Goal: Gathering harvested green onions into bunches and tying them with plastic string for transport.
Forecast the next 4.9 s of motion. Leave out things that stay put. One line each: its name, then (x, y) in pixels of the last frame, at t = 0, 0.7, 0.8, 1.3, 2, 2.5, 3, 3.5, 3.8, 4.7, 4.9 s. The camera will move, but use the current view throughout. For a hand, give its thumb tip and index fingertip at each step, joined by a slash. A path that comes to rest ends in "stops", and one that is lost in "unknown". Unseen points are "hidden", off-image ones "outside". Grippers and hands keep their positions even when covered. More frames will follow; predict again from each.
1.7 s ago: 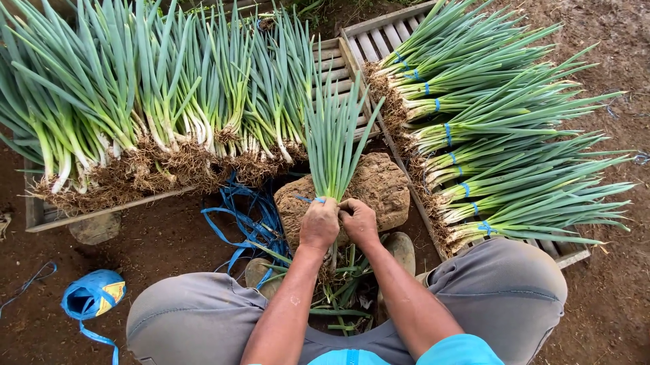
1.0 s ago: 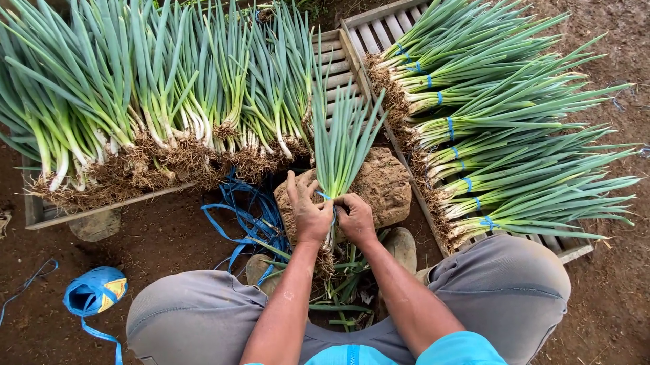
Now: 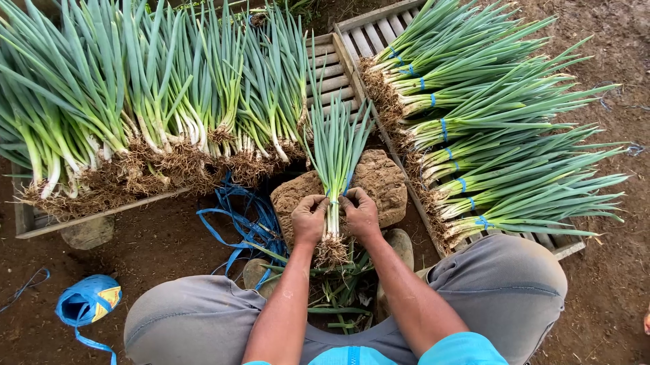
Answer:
blue plastic string tie: (338, 197) (331, 199) (324, 194) (323, 193) (339, 210) (335, 212) (333, 201) (333, 198) (332, 203) stops
right hand: (340, 196)/(342, 199) (330, 201)/(330, 200) (336, 198)/(333, 193) (332, 211)/(337, 209) (338, 207)/(328, 202) (332, 201)/(332, 202) (340, 199)/(335, 197) (332, 201)/(334, 197) (336, 192)/(333, 190) (349, 192)/(348, 194) (350, 192)/(349, 194)

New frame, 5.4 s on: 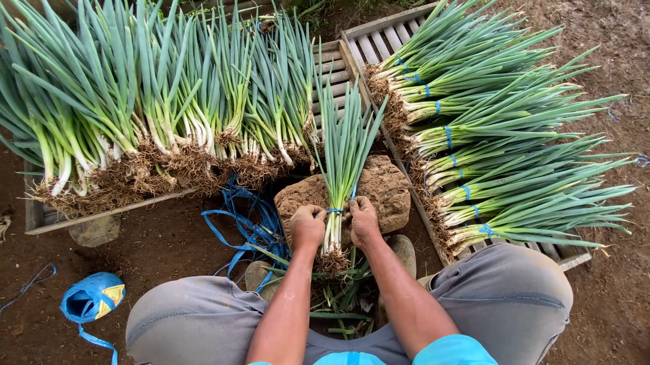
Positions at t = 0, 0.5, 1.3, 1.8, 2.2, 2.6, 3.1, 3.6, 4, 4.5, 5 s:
left hand: (325, 215)/(327, 216) (329, 209)/(330, 206) (331, 209)/(334, 211) (331, 207)/(331, 210) (333, 209)/(329, 211) (328, 209)/(336, 208) (332, 215)/(333, 213) (333, 210)/(334, 209) (335, 211)/(335, 210) (322, 209)/(325, 212) (331, 202)/(335, 201)
right hand: (355, 198)/(353, 200) (336, 202)/(336, 204) (335, 211)/(331, 208) (341, 211)/(339, 210) (339, 212)/(340, 212) (339, 210)/(336, 208) (340, 210)/(337, 207) (335, 210)/(334, 208) (340, 210)/(339, 208) (349, 212)/(350, 209) (341, 206)/(351, 200)

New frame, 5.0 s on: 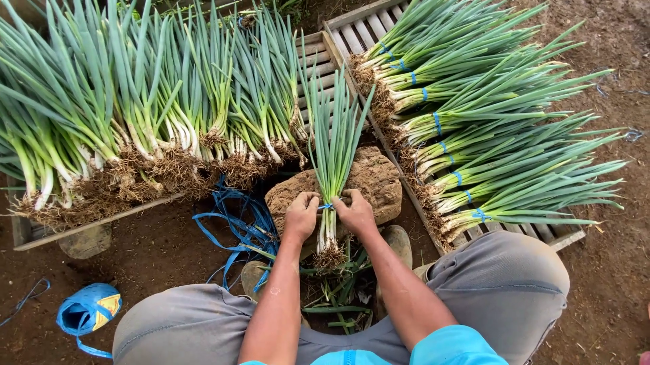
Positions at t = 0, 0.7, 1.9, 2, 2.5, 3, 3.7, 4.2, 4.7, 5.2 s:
bunch of green onions: (332, 162) (318, 174) (298, 162) (298, 160) (278, 157) (372, 154) (365, 156) (374, 166) (372, 175) (388, 172)
blue plastic string tie: (327, 207) (322, 232) (326, 226) (327, 225) (329, 223) (306, 244) hidden hidden (287, 199) (301, 205)
left hand: (319, 199)/(323, 198) (325, 182)/(305, 188) (298, 184)/(307, 175) (297, 183)/(307, 176) (289, 194)/(306, 165) (360, 226)/(348, 200) (337, 202)/(307, 126) (326, 214)/(344, 140) (231, 178)/(209, 139) (238, 164)/(212, 130)
right hand: (330, 202)/(341, 196) (332, 226)/(336, 221) (317, 190)/(323, 189) (325, 181)/(331, 183) (334, 181)/(355, 150) (369, 184)/(346, 158) (372, 170)/(359, 154) (327, 179)/(333, 154) (380, 158)/(384, 150) (379, 153)/(388, 159)

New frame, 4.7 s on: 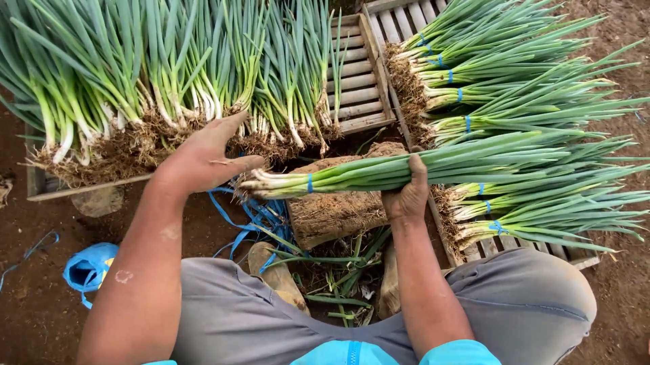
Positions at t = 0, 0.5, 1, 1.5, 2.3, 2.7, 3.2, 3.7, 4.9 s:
bunch of green onions: (401, 170) (417, 169) (441, 98) (596, 115) (565, 160) (565, 163) (560, 154) (560, 154) (548, 165)
blue plastic string tie: (310, 184) (322, 191) (385, 176) (466, 157) (488, 174) (494, 171) (503, 167) stops
thin scrap of blue string: hidden hidden hidden hidden hidden (437, 163) (360, 185) (357, 214) hidden
left hand: (263, 157)/(243, 113) (274, 143)/(249, 104) (390, 169)/(400, 97) (518, 133)/(527, 68) (434, 175)/(435, 179) (446, 179)/(446, 179) (327, 236)/(328, 237) (318, 283)/(331, 262) (268, 264)/(269, 235)
right hand: (415, 154)/(418, 146) (413, 149)/(419, 156) (406, 93)/(423, 98) outside/(648, 74) (612, 126)/(611, 157) (585, 147)/(636, 157) (462, 151)/(460, 139) (455, 181)/(452, 176) (472, 170)/(481, 163)

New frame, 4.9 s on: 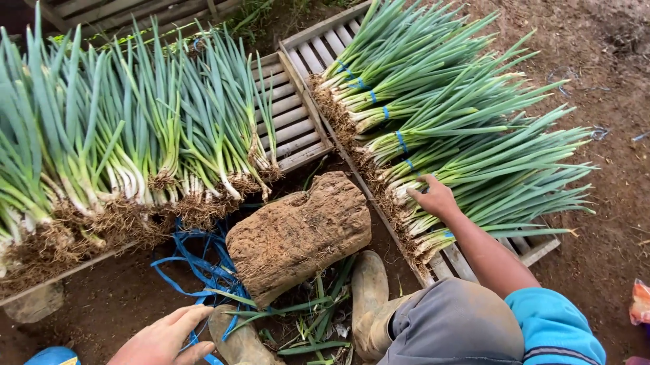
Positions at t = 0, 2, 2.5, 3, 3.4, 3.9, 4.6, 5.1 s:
small handful of green onions: hidden hidden hidden hidden (265, 111) (265, 111) (258, 105) (253, 92)
right hand: (409, 191)/(418, 181) (481, 181)/(482, 186) unknown

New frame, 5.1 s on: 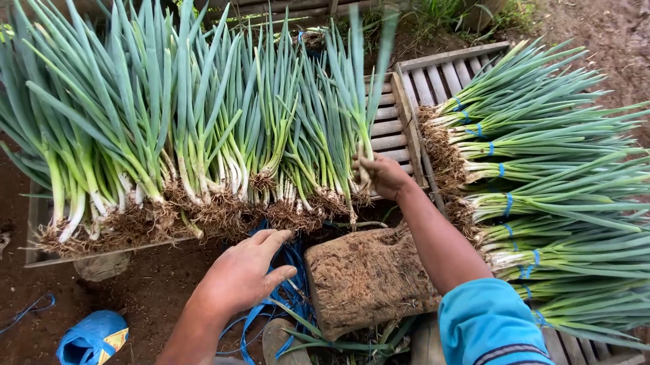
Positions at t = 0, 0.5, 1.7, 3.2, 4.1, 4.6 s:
small handful of green onions: (364, 117) (349, 155) (294, 192) (96, 216) (62, 240) (137, 228)
length of blue plastic string: hidden hidden hidden (279, 283) (264, 291) (320, 274)
left hand: (291, 270)/(285, 232) (351, 219)/(330, 197) (316, 212)/(316, 208) (121, 205)/(119, 209) (100, 233)/(94, 219) (174, 233)/(172, 225)
right hand: (362, 158)/(354, 157) (363, 244)/(353, 239) (352, 301)/(370, 282) (315, 256)/(314, 248) (268, 267)/(270, 252) (358, 266)/(353, 266)

